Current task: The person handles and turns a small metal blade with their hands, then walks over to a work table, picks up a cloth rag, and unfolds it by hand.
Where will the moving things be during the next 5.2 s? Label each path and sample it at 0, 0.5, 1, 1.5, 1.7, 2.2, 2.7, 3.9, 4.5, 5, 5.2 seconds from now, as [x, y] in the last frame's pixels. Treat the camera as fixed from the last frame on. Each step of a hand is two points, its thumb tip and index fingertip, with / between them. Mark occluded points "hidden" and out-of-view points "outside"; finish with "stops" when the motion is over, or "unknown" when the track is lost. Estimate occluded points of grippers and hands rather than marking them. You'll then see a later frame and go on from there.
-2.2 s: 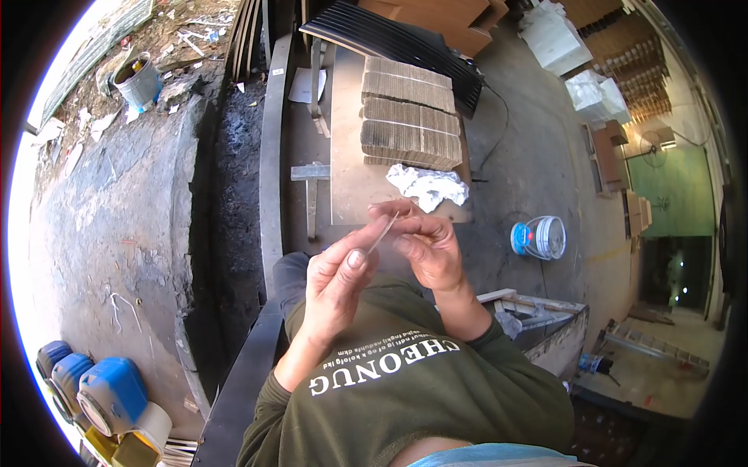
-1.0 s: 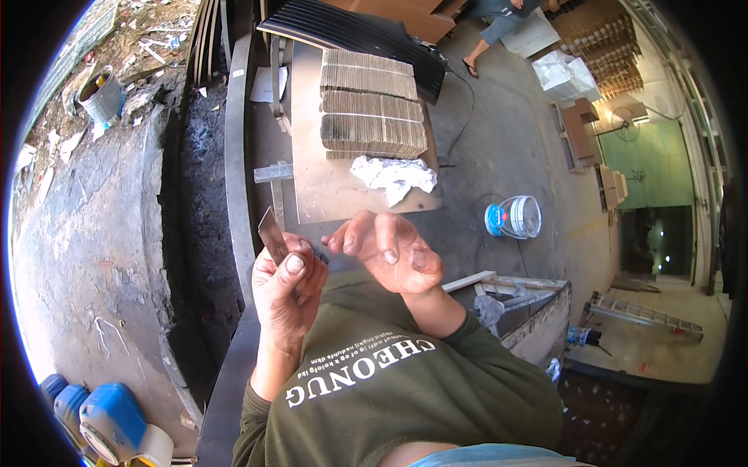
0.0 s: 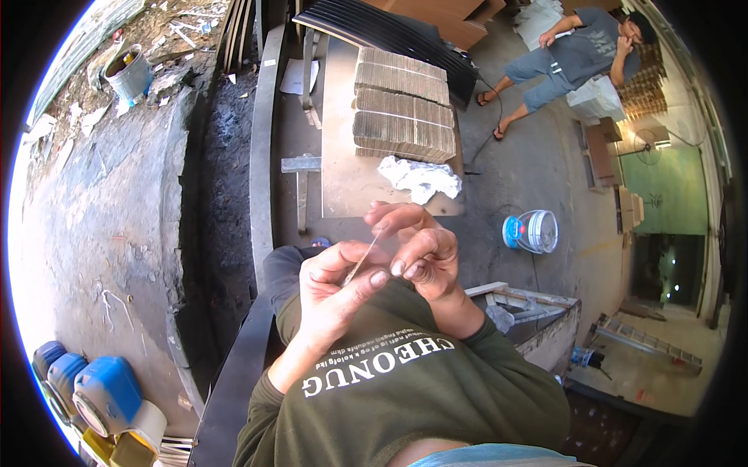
small flat metal blade: [361, 260] [395, 270] [387, 247] [390, 241] [399, 255] [396, 253] [402, 252] [393, 234] [401, 252] stops
left hand: [380, 276]/[379, 259] [380, 289]/[385, 226] [364, 268]/[400, 239] [371, 266]/[384, 224] [385, 279]/[388, 230] [380, 273]/[392, 229] [387, 274]/[391, 229] [373, 265]/[381, 227] [388, 275]/[382, 224] [390, 275]/[387, 227] unknown
right hand: [408, 277]/[398, 272] [405, 269]/[404, 254] [402, 269]/[406, 254] [415, 248]/[409, 243] [412, 255]/[405, 244] [403, 255]/[401, 243] [410, 252]/[401, 237] [396, 252]/[387, 233] [407, 258]/[395, 243] stops

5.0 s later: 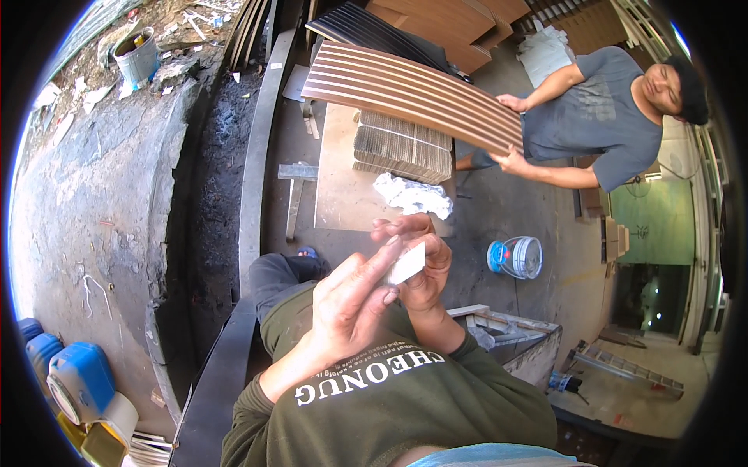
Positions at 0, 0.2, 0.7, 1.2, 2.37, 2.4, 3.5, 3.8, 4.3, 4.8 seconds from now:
small flat metal blade: [404, 265] [406, 266] [411, 270] [413, 269] [399, 265] [404, 268] [408, 264] [410, 264] [410, 265] [384, 251]
right hand: [406, 275]/[397, 257] [407, 276]/[398, 260] [410, 281]/[403, 264] [409, 285]/[412, 263] [417, 272]/[414, 259] [421, 270]/[414, 257] [414, 273]/[404, 253] [413, 273]/[404, 255] [409, 275]/[409, 258] [419, 256]/[410, 249]

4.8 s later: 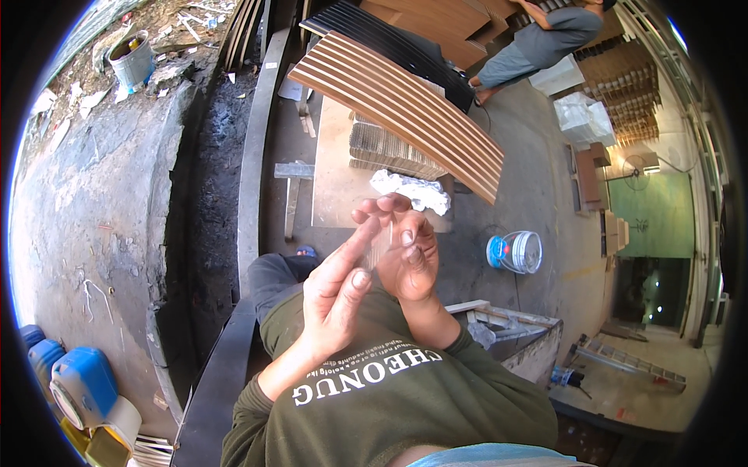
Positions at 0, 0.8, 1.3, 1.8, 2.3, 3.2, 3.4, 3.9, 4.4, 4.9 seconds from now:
small flat metal blade: [378, 248] [400, 261] [400, 261] [401, 260] [365, 235] [391, 256] [391, 256] [394, 256] [378, 251] [393, 257]
left hand: [365, 270]/[365, 226] [394, 287]/[383, 235] unknown
right hand: [412, 252]/[403, 245] [407, 266]/[397, 248] [402, 267]/[396, 245] [401, 267]/[401, 251] [413, 257]/[406, 246] [400, 253]/[386, 238] [400, 257]/[387, 240] [397, 264]/[392, 247] [405, 252]/[393, 245] [404, 258]/[389, 239]

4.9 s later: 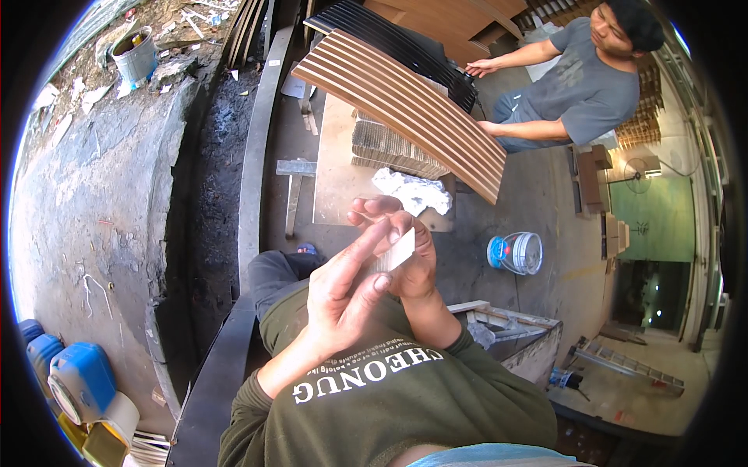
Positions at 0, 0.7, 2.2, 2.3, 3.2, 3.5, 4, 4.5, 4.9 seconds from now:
small flat metal blade: [395, 252] [374, 231] [400, 250] [400, 250] [360, 256] [364, 266] [356, 260] stops
left hand: [390, 280]/[376, 223] [351, 252]/[373, 223] [386, 271]/[389, 227] [385, 271]/[388, 227] [380, 276]/[374, 257] [376, 276]/[374, 259] [364, 274]/[368, 260] [374, 273]/[370, 256] [359, 266]/[363, 254]
right hand: [406, 254]/[391, 234] [399, 243]/[393, 242] [398, 263]/[398, 241] [397, 262]/[399, 242] [396, 268]/[394, 265] [389, 274]/[387, 266] [394, 269]/[387, 269] [388, 269]/[388, 269] [380, 262]/[381, 262]

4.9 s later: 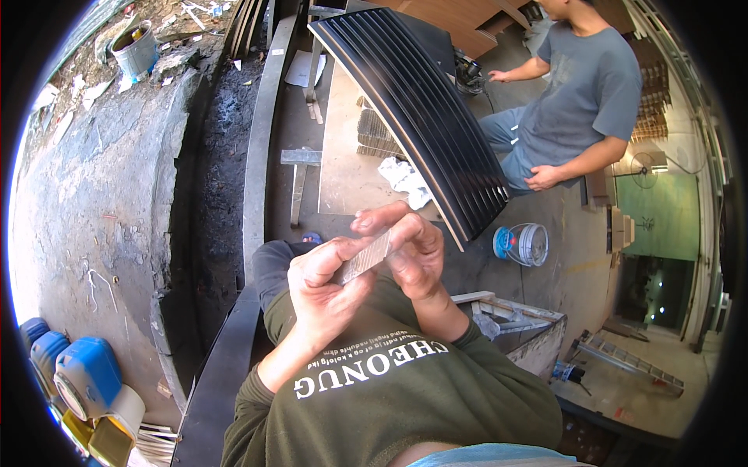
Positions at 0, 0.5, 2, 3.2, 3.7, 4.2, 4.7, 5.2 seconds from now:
small flat metal blade: [363, 258] [311, 226] [314, 227] [312, 228] [313, 230] [314, 230] [311, 226] [299, 226]
left hand: [364, 260]/[368, 247] [340, 244]/[348, 236] [342, 245]/[343, 239] [341, 246]/[342, 242] [342, 247]/[343, 242] [341, 246]/[344, 242] [341, 245]/[342, 241] [328, 243]/[330, 240]
right hand: [386, 256]/[387, 255] [426, 249]/[410, 250] [437, 255]/[421, 253] [439, 223]/[421, 240] [409, 245]/[398, 253] [428, 244]/[419, 249] [452, 253]/[433, 242] [437, 253]/[432, 241]

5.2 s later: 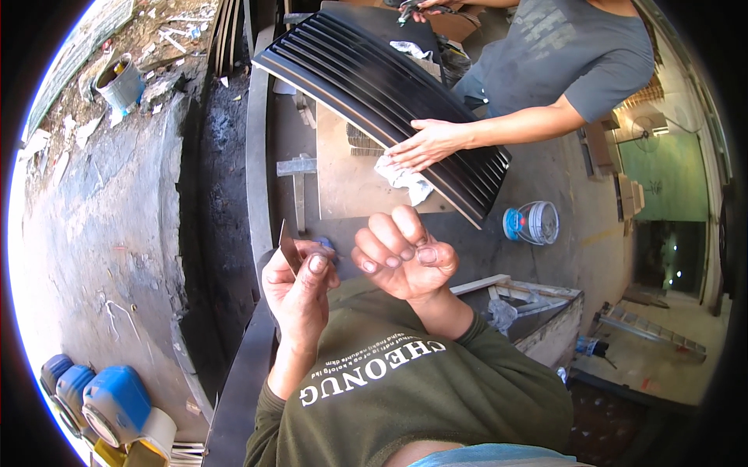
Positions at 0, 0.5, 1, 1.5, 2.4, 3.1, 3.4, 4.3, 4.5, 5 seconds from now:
small flat metal blade: [289, 246] [285, 244] [261, 238] [256, 236] [271, 237] [268, 236] [267, 237] [260, 233] stops
left hand: [318, 259]/[322, 255] [316, 257]/[319, 252] [290, 249]/[293, 244] [283, 239]/[288, 241] [300, 243]/[306, 244] [296, 241]/[302, 242] [295, 241]/[301, 242] [288, 235]/[293, 239] [287, 242]/[291, 236] [285, 235]/[290, 236]
right hand: [428, 257]/[423, 245] [430, 248]/[418, 246] [417, 243]/[397, 244] [405, 247]/[387, 248] [411, 262]/[407, 252] [407, 274]/[405, 226] [399, 262]/[401, 222] [411, 245]/[391, 218] stops

